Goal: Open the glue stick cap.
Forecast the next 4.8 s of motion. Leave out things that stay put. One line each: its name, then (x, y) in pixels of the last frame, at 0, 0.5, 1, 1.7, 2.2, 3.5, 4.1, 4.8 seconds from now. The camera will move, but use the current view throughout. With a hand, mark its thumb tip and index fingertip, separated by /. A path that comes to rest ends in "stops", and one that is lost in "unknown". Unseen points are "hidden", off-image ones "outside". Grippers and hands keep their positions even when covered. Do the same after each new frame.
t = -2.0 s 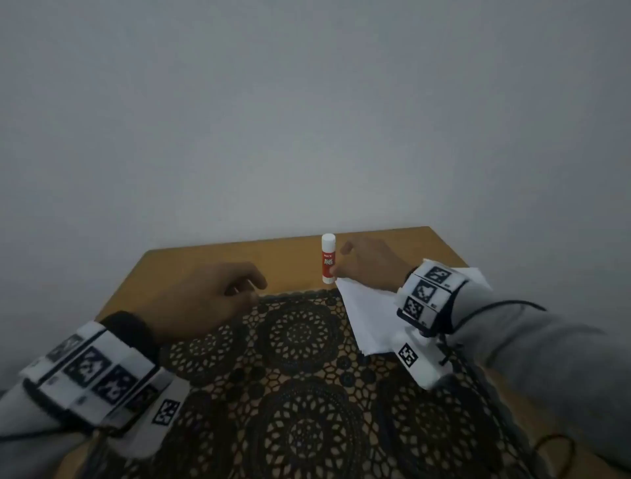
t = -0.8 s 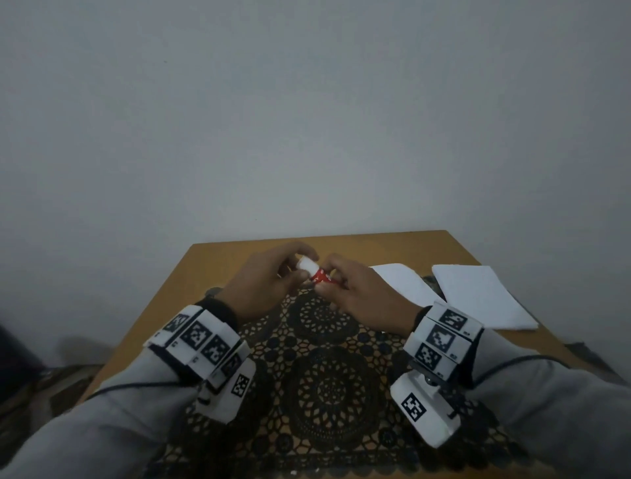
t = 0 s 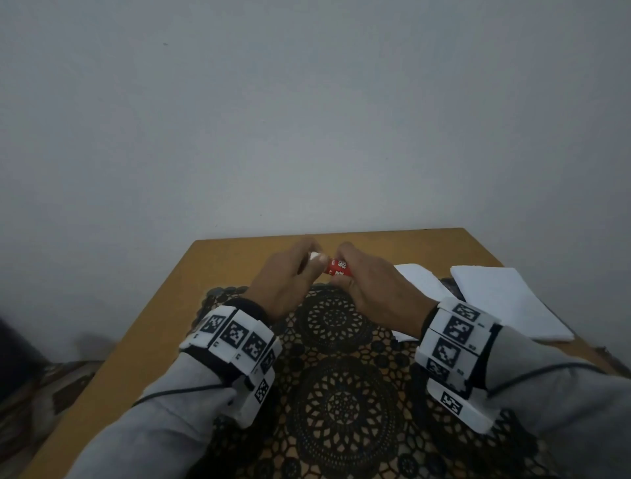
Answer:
left hand: (326, 252)/(325, 263) (331, 267)/(332, 259) (331, 263)/(331, 263) (333, 254)/(328, 263) (326, 247)/(323, 268) (333, 259)/(327, 270) (341, 257)/(334, 269) (341, 255)/(330, 283)

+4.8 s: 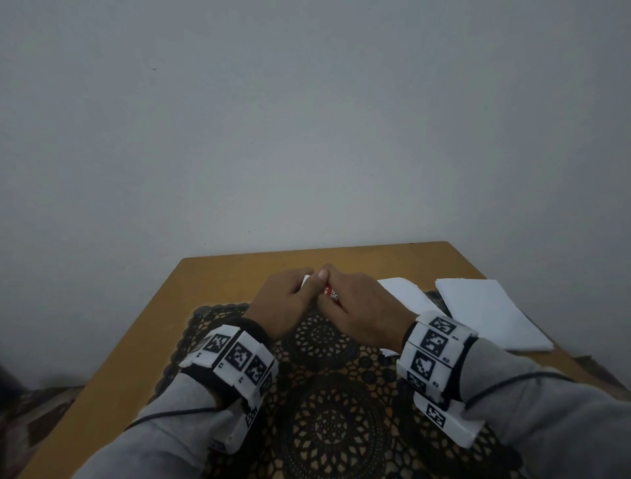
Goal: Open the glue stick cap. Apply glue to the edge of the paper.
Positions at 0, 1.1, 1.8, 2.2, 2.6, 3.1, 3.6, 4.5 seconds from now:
red and white glue stick: (330, 292) (307, 260) (362, 259) (333, 278) (342, 250) (337, 268) (337, 288) (339, 302)
small white glue cap: (307, 281) hidden (221, 277) (219, 283) (216, 290) (213, 298) stops
left hand: (326, 271)/(316, 299) (297, 235)/(288, 259) (226, 281)/(223, 276) (211, 289)/(220, 290) (277, 269)/(275, 253) (340, 256)/(339, 261) (342, 277)/(339, 280) (351, 300)/(341, 294)
right hand: (314, 291)/(317, 288) (282, 261)/(300, 269) (355, 270)/(363, 257) (324, 293)/(326, 273) (334, 253)/(330, 244) (343, 286)/(357, 271) (365, 283)/(355, 316) (370, 297)/(356, 323)

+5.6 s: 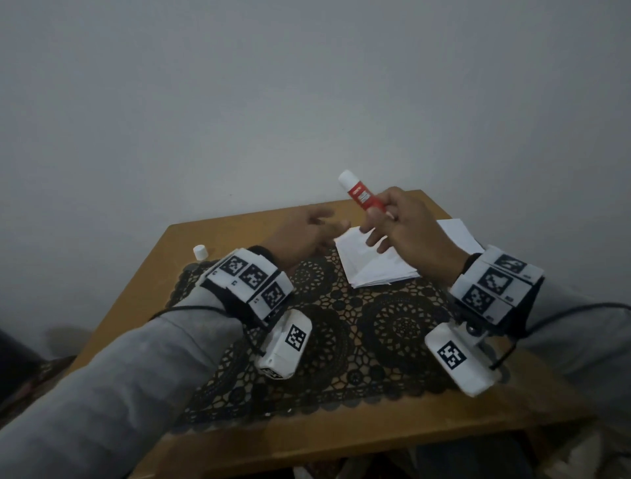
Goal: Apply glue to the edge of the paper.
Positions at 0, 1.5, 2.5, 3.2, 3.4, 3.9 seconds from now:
red and white glue stick: (365, 197) (344, 194) (270, 281) (281, 289) (303, 288) (328, 288)
white paper sheet: (373, 260) (299, 333) (254, 323) (257, 327) (264, 328) (275, 330)
left hand: (350, 223)/(339, 217) (278, 279)/(292, 289) (270, 361)/(290, 327) (269, 351)/(286, 336) (270, 343)/(297, 329) (280, 344)/(310, 309)
right hand: (367, 206)/(368, 206) (347, 203)/(353, 201) (269, 267)/(268, 273) (270, 287)/(280, 285) (294, 283)/(303, 284) (320, 273)/(337, 277)

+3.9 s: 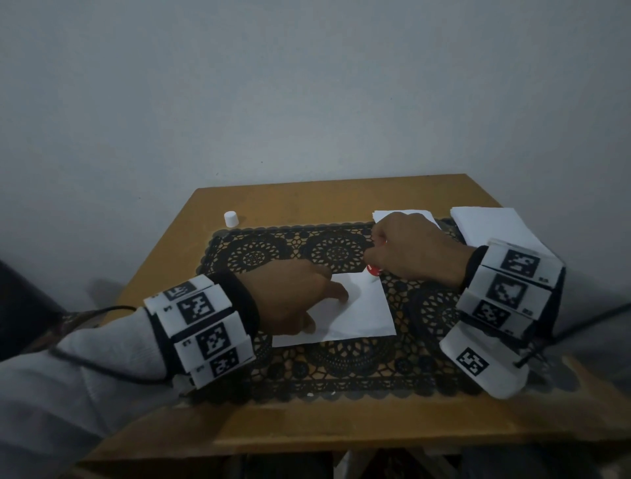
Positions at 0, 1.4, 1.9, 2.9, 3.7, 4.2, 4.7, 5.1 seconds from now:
red and white glue stick: (374, 269) (381, 294) (416, 286) (418, 264) (355, 255) (349, 271) (358, 317) (379, 310)
white paper sheet: (345, 310) (341, 310) (345, 308) (330, 299) (328, 305) (326, 306) (320, 302) (323, 314)
left hand: (320, 323)/(352, 289) (321, 323)/(360, 283) (345, 320)/(349, 281) (330, 281)/(352, 239) (319, 314)/(324, 268) (318, 315)/(322, 271) (316, 261)/(322, 251) (298, 269)/(324, 264)
right hand: (366, 252)/(385, 258) (366, 277)/(384, 283) (401, 256)/(425, 278) (409, 239)/(424, 257) (345, 248)/(353, 252) (342, 262)/(348, 268) (342, 303)/(350, 314) (365, 293)/(372, 308)

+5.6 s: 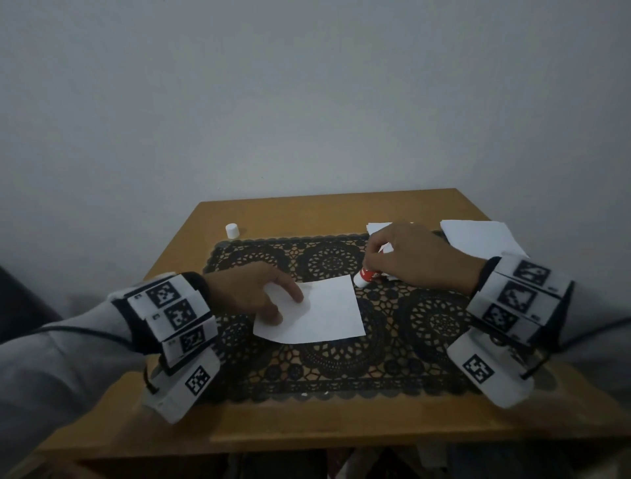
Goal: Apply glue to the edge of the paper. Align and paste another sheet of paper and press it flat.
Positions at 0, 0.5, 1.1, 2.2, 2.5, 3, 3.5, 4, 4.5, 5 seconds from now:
red and white glue stick: (369, 273) (344, 274) (353, 312) (347, 207) stops
white paper sheet: (313, 311) (308, 316) (305, 317) (301, 304) (303, 309) (316, 317) (319, 318) (320, 316) (314, 315) (300, 339)
white paper sheet: (483, 240) (483, 240) (483, 240) (483, 240) (483, 240) (483, 240) (484, 241) (489, 245) (454, 223) (313, 253)
left hand: (281, 318)/(303, 302) (295, 322)/(309, 296) (296, 323)/(316, 295) (299, 317)/(318, 294) (298, 317)/(319, 294) (297, 315)/(320, 296) (299, 315)/(320, 296) (299, 315)/(321, 295) (299, 304)/(317, 294) (284, 235)/(289, 244)
right hand: (362, 256)/(366, 268) (337, 262)/(344, 269) (342, 298)/(349, 307) (344, 224)/(353, 211) (355, 209)/(367, 196) (458, 277)/(464, 258) (473, 261)/(490, 272) (474, 260)/(486, 266) (453, 205)/(468, 208) (370, 209)/(377, 219)

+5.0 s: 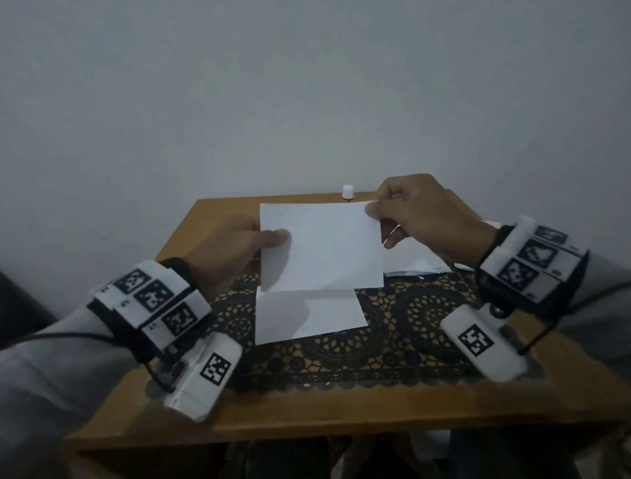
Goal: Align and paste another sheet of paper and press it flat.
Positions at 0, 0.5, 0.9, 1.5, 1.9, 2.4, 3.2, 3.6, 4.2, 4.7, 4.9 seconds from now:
white paper sheet: (321, 246) (307, 287) (301, 299) (302, 303) (302, 305) (302, 306) (304, 309) (295, 310) (293, 311) (309, 307) (303, 304)
left hand: (286, 232)/(291, 241) (266, 278)/(257, 298) (266, 287)/(243, 299) (269, 298)/(247, 305) (270, 299)/(246, 306) (269, 301)/(246, 308) (277, 310)/(281, 278) (280, 318)/(283, 289) (280, 320)/(284, 290) (295, 333)/(284, 309) (326, 367)/(322, 327)
right hand: (369, 207)/(376, 217) (341, 274)/(354, 278) (340, 288)/(363, 290) (342, 296)/(365, 292) (343, 297)/(366, 292) (342, 298)/(364, 293) (338, 299)/(340, 273) (305, 319)/(317, 274) (305, 327)/(316, 281) (333, 316)/(331, 272) (338, 315)/(331, 271)

